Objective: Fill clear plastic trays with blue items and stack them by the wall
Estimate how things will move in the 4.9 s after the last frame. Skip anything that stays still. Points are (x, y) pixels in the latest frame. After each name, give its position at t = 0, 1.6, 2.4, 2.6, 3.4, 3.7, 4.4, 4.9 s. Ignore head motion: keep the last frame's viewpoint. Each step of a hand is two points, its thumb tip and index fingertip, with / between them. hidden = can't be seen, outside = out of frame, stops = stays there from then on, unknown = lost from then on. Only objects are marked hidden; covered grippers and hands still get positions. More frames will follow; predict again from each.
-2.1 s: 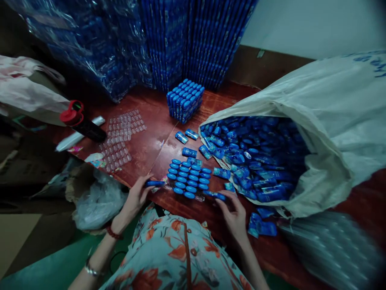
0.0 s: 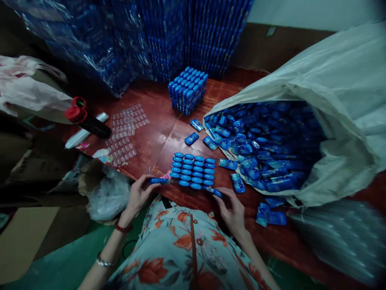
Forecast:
clear plastic tray packed with blue items: (192, 173) (185, 97) (189, 75) (188, 67) stops
clear plastic tray: (138, 117) (138, 117) (138, 117) (138, 117) (164, 123) (180, 132) (170, 141) (175, 163)
empty clear plastic tray: (122, 124) (122, 124) (122, 124) (122, 124) (142, 132) (155, 139) (134, 141) (134, 141)
empty clear plastic tray: (121, 150) (121, 150) (121, 150) (121, 150) (121, 150) (121, 150) (104, 159) (105, 158)
left hand: (157, 182)/(155, 177) (165, 115)/(154, 104) unknown
right hand: (218, 198)/(217, 193) (215, 89)/(215, 75) (213, 62)/(196, 76) (222, 69)/(213, 73) (210, 153)/(209, 144) (236, 140)/(242, 136) (200, 154)/(202, 147) (208, 157)/(208, 148)

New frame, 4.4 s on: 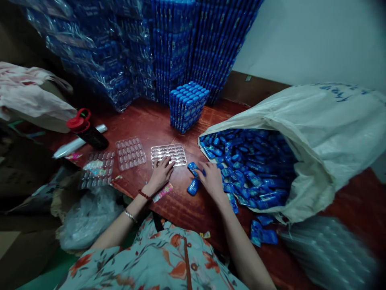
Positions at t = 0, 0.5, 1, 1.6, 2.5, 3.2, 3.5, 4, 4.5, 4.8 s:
clear plastic tray: (168, 155) (174, 177) (183, 180) stops
small blue container: (193, 186) (193, 186) (201, 188) (207, 187) (175, 175) (171, 165) (174, 165) (178, 166) (186, 166) (186, 166)
small blue container: hidden hidden (220, 183) (224, 185) (214, 179) (180, 164) (181, 163) (194, 168) stops
left hand: (172, 169)/(175, 163) (175, 192)/(179, 186) (200, 203)/(207, 194) (201, 201)/(211, 197) (176, 180)/(173, 175) (170, 168)/(174, 167) (171, 167)/(176, 167) (178, 168)/(179, 165) (210, 213)/(213, 205) (215, 216)/(221, 213)
right hand: (197, 170)/(198, 164) (204, 173)/(204, 165) (215, 184)/(218, 180) (219, 190)/(221, 184) (215, 183)/(220, 179) (186, 169)/(181, 166) (184, 169)/(178, 166) (207, 180)/(203, 174) (219, 185)/(217, 180) (217, 187)/(218, 183)

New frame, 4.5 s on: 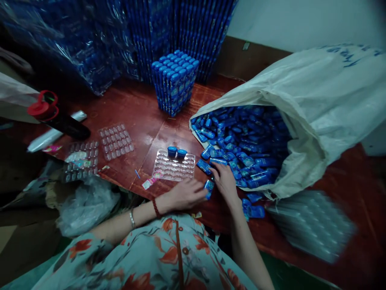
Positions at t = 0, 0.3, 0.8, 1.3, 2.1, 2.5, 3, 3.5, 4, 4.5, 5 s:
small blue container: (209, 188) (205, 185) (163, 157) (170, 157) stops
small blue container: (204, 167) (207, 168) (184, 158) (179, 157) stops
small blue container: hidden hidden hidden hidden (207, 152) (209, 154) (166, 165) (169, 167) (167, 161) stops
small blue container: hidden hidden hidden hidden hidden (219, 153) (186, 165) (178, 166) stops
small blue container: hidden hidden hidden hidden hidden hidden hidden hidden (219, 176) (221, 174) (196, 188)
small blue container: hidden hidden hidden hidden hidden hidden (217, 165) (217, 165) (217, 165) (217, 163) (205, 171)
left hand: (201, 195)/(203, 187) (206, 197)/(211, 194) (163, 163)/(165, 155) (166, 161)/(172, 157) (202, 165)/(207, 157) (205, 160)/(211, 153) (160, 170)/(166, 165) (164, 174)/(170, 169) (164, 168)/(172, 161) (223, 178)/(223, 172) (190, 190)/(202, 184)
right hand: (210, 168)/(209, 162) (208, 169)/(209, 166) (188, 162)/(185, 156) (183, 160)/(176, 160) (216, 153)/(212, 145) (222, 154)/(222, 150) (191, 169)/(187, 161) (183, 170)/(177, 169) (183, 168)/(178, 160) (224, 165)/(221, 159) (209, 172)/(210, 168)

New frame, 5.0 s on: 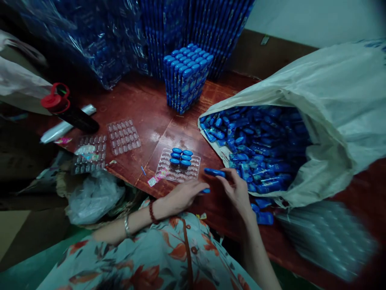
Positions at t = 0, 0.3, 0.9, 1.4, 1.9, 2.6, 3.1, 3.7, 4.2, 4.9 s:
small blue container: (204, 190) (166, 166) (173, 166) (178, 163) (178, 163) (178, 163) (178, 163) hidden hidden hidden
small blue container: (214, 172) (187, 169) (183, 166) (190, 165) (190, 165) (190, 165) (190, 165) hidden hidden hidden
small blue container: hidden hidden hidden hidden hidden (216, 172) (210, 169) (163, 169) (177, 167) (176, 166)
small blue container: hidden hidden hidden hidden hidden (233, 174) (222, 171) (191, 170) (186, 168) (187, 167)
left hand: (196, 190)/(210, 185) (166, 168)/(166, 164) (173, 172)/(179, 168) (172, 173)/(165, 157) (175, 172)/(172, 159) (206, 182)/(215, 174) (212, 182)/(221, 177) (161, 173)/(163, 163) (170, 172)/(179, 166) (217, 201)/(219, 184)
right hand: (218, 174)/(218, 169) (192, 173)/(188, 169) (182, 170)/(178, 168) (256, 166)/(273, 162) (228, 159)/(236, 152) (240, 177)/(235, 171) (224, 178)/(217, 168) (193, 174)/(192, 166) (190, 171)/(183, 168) (224, 175)/(224, 166)

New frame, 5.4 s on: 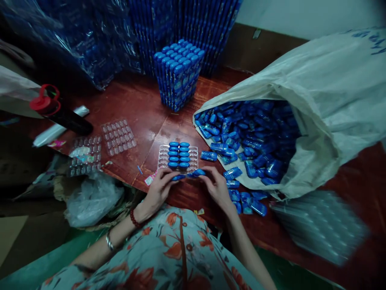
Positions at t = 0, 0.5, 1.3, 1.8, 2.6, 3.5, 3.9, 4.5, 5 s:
small blue container: (177, 177) (173, 169) (173, 170) hidden hidden hidden hidden hidden hidden
small blue container: (197, 173) (184, 170) (184, 171) hidden hidden hidden hidden hidden hidden
small blue container: (209, 156) (209, 156) (205, 155) (167, 159) (163, 149) (164, 145) (162, 142) stops
small blue container: hidden hidden (219, 148) (223, 157) (203, 157) (192, 146) stops
small blue container: hidden hidden hidden hidden hidden hidden hidden (233, 169) (156, 164)
small blue container: hidden hidden hidden hidden hidden hidden (229, 156) (238, 154) (202, 155)
left hand: (176, 180)/(182, 174) (169, 178)/(177, 172) (214, 161)/(218, 155) (175, 163)/(172, 152) (159, 150)/(165, 147) (159, 148)/(166, 147) (186, 173)/(194, 169) (234, 173)/(236, 168) (161, 168)/(161, 162)
right hand: (202, 175)/(201, 170) (186, 175)/(180, 173) (222, 152)/(219, 144) (224, 157)/(223, 150) (204, 160)/(204, 157) (193, 148)/(191, 145) (229, 157)/(229, 153) (236, 154)/(234, 150) (206, 157)/(205, 153)

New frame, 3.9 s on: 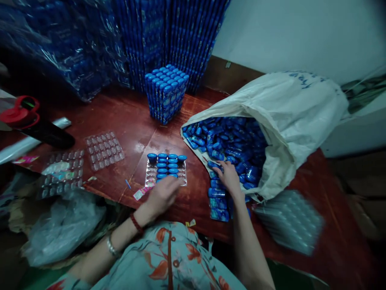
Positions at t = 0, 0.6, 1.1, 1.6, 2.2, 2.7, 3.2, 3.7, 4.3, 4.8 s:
small blue container: hidden (219, 177) (148, 177) (149, 161) (151, 157) stops
small blue container: (215, 165) (222, 163) (191, 165) (181, 160) stops
small blue container: hidden hidden hidden hidden hidden (219, 201) (192, 191) (144, 166) (149, 163) (149, 161)
small blue container: hidden hidden hidden hidden hidden (218, 192) (208, 180) (183, 168) (178, 165) (179, 163)
left hand: (177, 184)/(184, 179) (220, 180)/(221, 176) (152, 181)/(153, 174) (150, 162)/(150, 159) (151, 161)/(159, 158) (211, 205)/(221, 204) (187, 195)/(191, 189) (141, 169)/(146, 161) (149, 167)/(154, 163) (184, 204)/(197, 201)
right hand: (214, 166)/(215, 162) (220, 163)/(218, 159) (195, 167)/(193, 163) (185, 164)/(180, 165) (185, 165)/(179, 158) (227, 193)/(220, 189) (207, 178)/(205, 172) (189, 172)/(183, 166) (181, 168)/(175, 166) (232, 209)/(236, 197)

